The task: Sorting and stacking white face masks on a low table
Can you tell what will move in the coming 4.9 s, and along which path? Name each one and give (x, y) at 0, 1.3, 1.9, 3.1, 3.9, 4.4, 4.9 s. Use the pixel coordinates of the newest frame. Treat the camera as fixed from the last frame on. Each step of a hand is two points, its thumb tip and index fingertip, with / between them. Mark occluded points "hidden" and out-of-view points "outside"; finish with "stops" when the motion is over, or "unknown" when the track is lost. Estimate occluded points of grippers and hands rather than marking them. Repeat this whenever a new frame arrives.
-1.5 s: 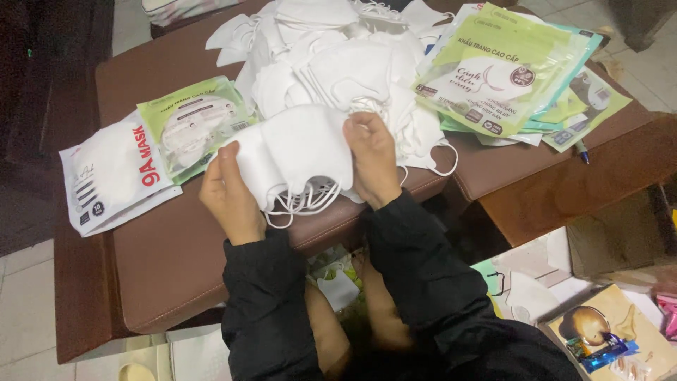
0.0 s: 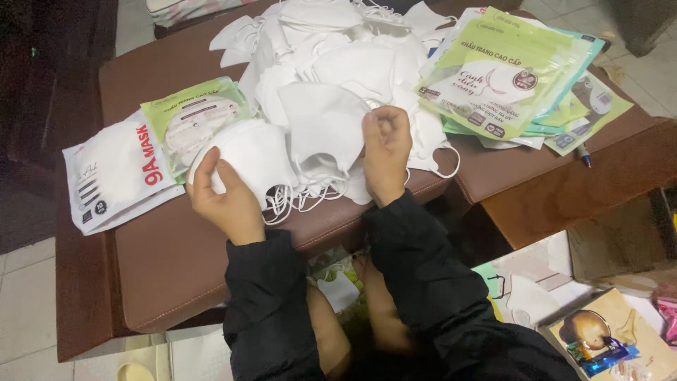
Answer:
stack of white face masks: (245, 164) (245, 161) (274, 169) (234, 163) (245, 167) (234, 165) (265, 169)
white face mask: (323, 125) (247, 155) hidden hidden hidden hidden hidden
white face mask: hidden (317, 124) (281, 164) (237, 158) hidden hidden hidden
white face mask: hidden hidden hidden (300, 128) (247, 160) (236, 159) hidden
white face mask: hidden hidden hidden hidden (311, 161) (315, 123) (269, 164)
left hand: (220, 163)/(216, 151) (216, 166)/(212, 153) (252, 157)/(243, 148) (214, 162)/(212, 154) (219, 166)/(187, 151) (216, 164)/(212, 154) (231, 160)/(230, 156)
right hand: (375, 117)/(379, 113) (371, 117)/(374, 111) (321, 137)/(325, 135) (343, 129)/(344, 122) (323, 163)/(329, 136) (351, 123)/(354, 117) (313, 151)/(322, 138)

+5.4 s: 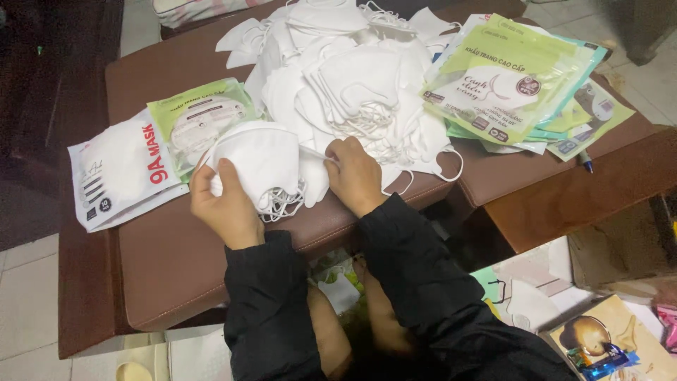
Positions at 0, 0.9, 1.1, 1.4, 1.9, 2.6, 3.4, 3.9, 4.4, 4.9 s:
stack of white face masks: (256, 167) (253, 166) (252, 166) (252, 165) (278, 175) (248, 170) (289, 171) (301, 157) stops
white face mask: (315, 169) (319, 148) (319, 138) (322, 125) (284, 167) (250, 165) hidden hidden hidden hidden
white face mask: hidden hidden hidden hidden hidden (327, 118) (291, 164) (303, 151) stops
left hand: (223, 164)/(222, 166) (219, 164)/(217, 164) (218, 165)/(215, 164) (221, 164)/(219, 164) (251, 156)/(250, 153) (213, 163)/(215, 163) (265, 150)/(261, 150) (275, 139)/(271, 138) (278, 139)/(276, 133) (272, 140)/(264, 162)
right hand: (329, 163)/(330, 157) (346, 157)/(360, 130) (349, 133)/(355, 130) (365, 124)/(364, 119) (326, 144)/(331, 139) (368, 122)/(371, 114) (346, 130)/(344, 128) (385, 101)/(388, 94) (374, 94)/(389, 75) (403, 80)/(404, 76)

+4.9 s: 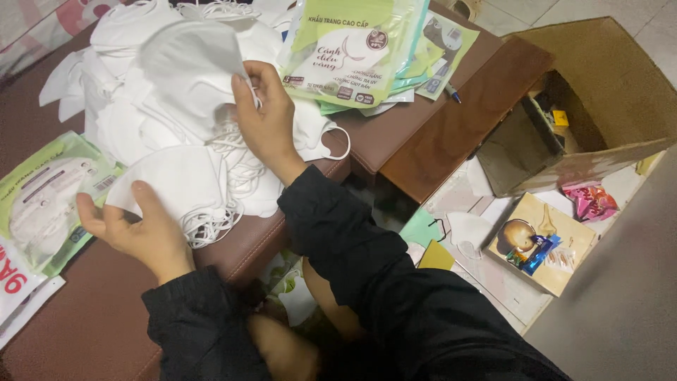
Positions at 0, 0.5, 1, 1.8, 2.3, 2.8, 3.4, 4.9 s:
stack of white face masks: (175, 190) (144, 197) (136, 203) (124, 210) (115, 213) (121, 207) (143, 193) (60, 230)
white face mask: (190, 76) (140, 176) (133, 189) (119, 199) (107, 204) (117, 196) (141, 188) (58, 227)
left hand: (135, 188)/(137, 215) (89, 210)/(77, 195) (67, 221)/(89, 187) (82, 226)/(65, 217) (64, 246)/(53, 235) (72, 234)/(70, 219) (67, 235)/(45, 213) (16, 264)/(27, 249)
right hand: (237, 78)/(239, 73) (190, 161)/(188, 143) (181, 175)/(176, 155) (172, 188)/(166, 173) (167, 193)/(171, 188) (167, 191)/(173, 178) (161, 199)/(179, 149) (187, 196)/(186, 166)

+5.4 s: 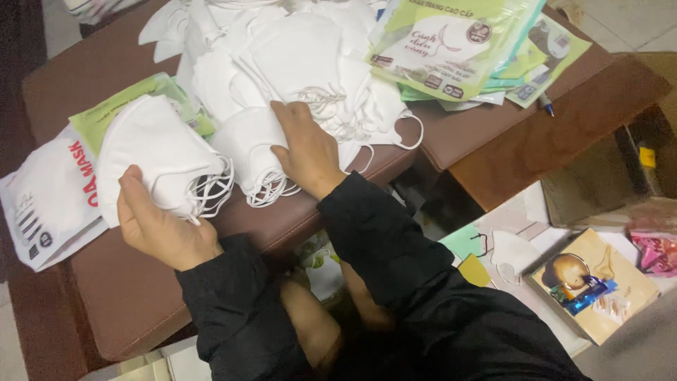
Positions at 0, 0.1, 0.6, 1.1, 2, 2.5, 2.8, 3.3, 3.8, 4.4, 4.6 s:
stack of white face masks: (157, 159) (157, 159) (154, 164) (206, 153) (176, 161) (173, 159) (171, 161) (169, 160) (166, 162) (212, 161) (200, 164)
white face mask: (252, 143) (252, 143) (257, 113) (233, 144) (186, 157) (184, 159) (182, 159) (181, 158) (179, 160) hidden hidden
white face mask: hidden hidden hidden hidden (254, 148) (254, 148) (254, 148) (258, 152) (249, 118) (242, 157) (239, 140)
left hand: (125, 179)/(132, 169) (127, 179)/(132, 170) (133, 176)/(138, 171) (181, 154)/(192, 148) (163, 174)/(131, 160) (158, 178)/(148, 163) (156, 178)/(145, 164) (153, 180)/(144, 166) (152, 180)/(146, 168) (207, 157)/(207, 151) (180, 160)/(188, 158)
right hand: (273, 149)/(274, 105) (274, 149)/(275, 109) (293, 106)/(293, 103) (267, 120)/(271, 119) (264, 131)/(265, 128) (268, 158)/(270, 132) (267, 152)/(275, 135) (278, 143)/(278, 131) (302, 99)/(303, 95) (257, 133)/(261, 131) (281, 115)/(281, 109)

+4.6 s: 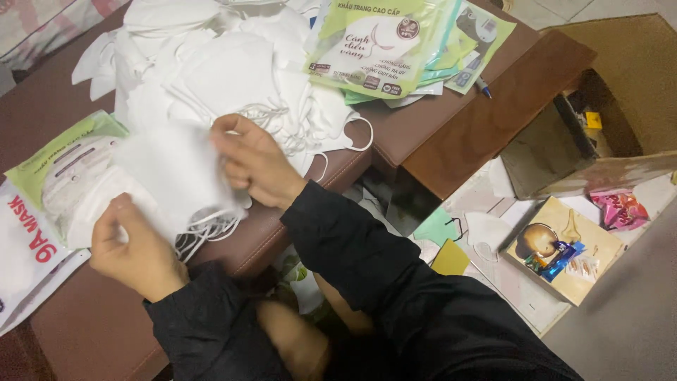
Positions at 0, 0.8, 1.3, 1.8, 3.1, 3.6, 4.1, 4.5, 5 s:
stack of white face masks: (143, 201) (134, 198) (126, 200) (111, 199) (171, 196) (161, 203) (107, 207) (103, 208) (88, 215)
white face mask: (175, 171) (132, 196) (124, 198) (109, 197) hidden hidden hidden hidden hidden
white face mask: hidden (213, 171) (210, 172) (194, 163) (174, 185) (160, 193) (105, 202) (101, 203) (85, 209)
white face mask: hidden hidden hidden hidden hidden hidden (198, 179) (199, 178) (191, 148)
left hand: (120, 201)/(128, 197) (105, 209)/(114, 202) (98, 214)/(96, 202) (93, 226)/(82, 213) (151, 187)/(141, 186) (129, 204)/(126, 219) (69, 222)/(75, 235) (73, 226)/(79, 238) (62, 240)/(64, 240)
right hand: (215, 139)/(215, 133) (207, 181)/(207, 150) (225, 186)/(225, 166) (205, 155)/(206, 149) (189, 161)/(194, 152) (198, 149)/(197, 143) (219, 186)/(201, 142) (218, 168)/(213, 157) (238, 121)/(235, 116)

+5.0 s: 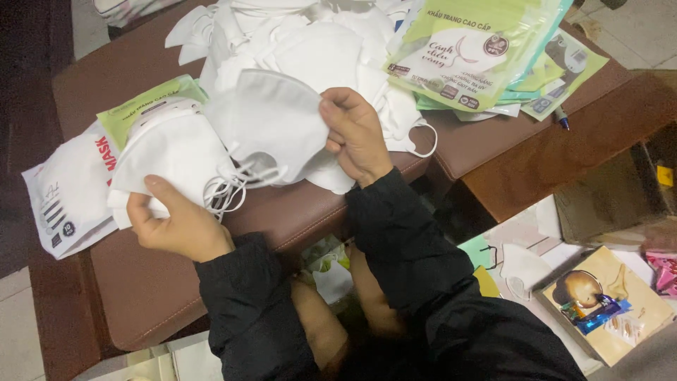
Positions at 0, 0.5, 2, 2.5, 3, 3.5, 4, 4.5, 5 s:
stack of white face masks: (171, 164) (213, 169) (226, 164) (227, 165) (226, 165) (234, 164) (221, 161) (215, 160) (203, 163)
white face mask: (275, 122) (273, 115) (228, 159) (229, 161) (228, 161) hidden hidden hidden hidden
white face mask: hidden hidden (293, 138) (290, 141) (296, 132) (261, 152) (226, 155) (223, 155) (211, 158)
white face mask: hidden hidden hidden hidden hidden hidden hidden (289, 149) (293, 109)
left hand: (147, 181)/(148, 182) (204, 163)/(207, 166) (211, 159)/(205, 152) (212, 159)/(204, 149) (211, 161)/(202, 147) (207, 155)/(211, 145) (198, 161)/(186, 147) (189, 162)/(176, 150) (179, 165)/(168, 154)
right hand: (323, 104)/(320, 100) (317, 104)/(313, 109) (302, 142)/(311, 112) (300, 141)/(304, 115) (307, 113)/(307, 107) (297, 115)/(299, 110) (288, 129)/(294, 107) (303, 138)/(301, 124) (320, 103)/(325, 98)

